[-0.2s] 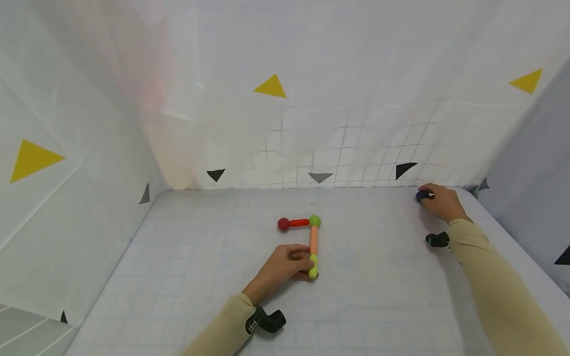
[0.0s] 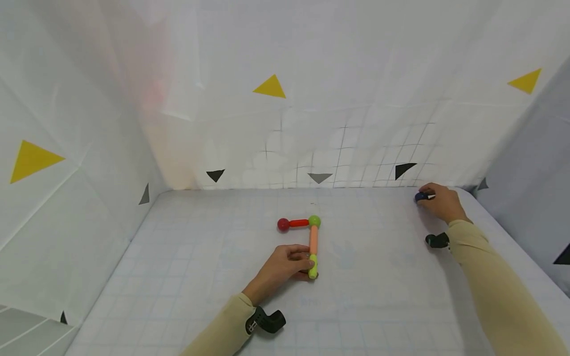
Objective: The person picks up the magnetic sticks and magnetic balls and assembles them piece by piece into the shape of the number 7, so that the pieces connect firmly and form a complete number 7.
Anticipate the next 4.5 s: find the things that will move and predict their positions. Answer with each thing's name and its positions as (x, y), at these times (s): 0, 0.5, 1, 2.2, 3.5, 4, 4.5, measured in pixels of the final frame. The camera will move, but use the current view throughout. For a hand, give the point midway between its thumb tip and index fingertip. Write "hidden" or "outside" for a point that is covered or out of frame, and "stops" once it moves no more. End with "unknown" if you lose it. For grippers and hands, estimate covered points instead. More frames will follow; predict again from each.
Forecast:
dark blue magnetic ball: (420, 198) (417, 196) (411, 195) (392, 202) (367, 214) (352, 225) (341, 234)
right hand: (426, 196) (424, 194) (418, 193) (397, 201) (372, 216) (358, 227) (347, 237)

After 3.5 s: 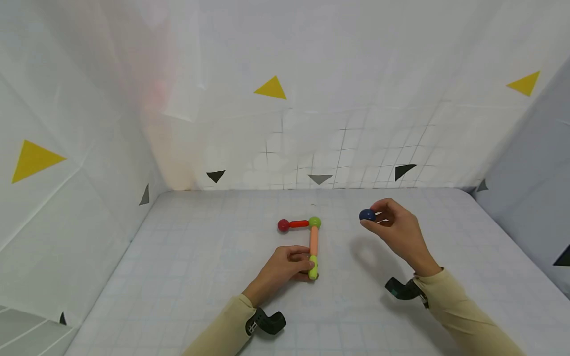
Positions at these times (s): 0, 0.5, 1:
dark blue magnetic ball: (367, 216) (352, 226) (342, 236)
right hand: (372, 217) (359, 228) (347, 238)

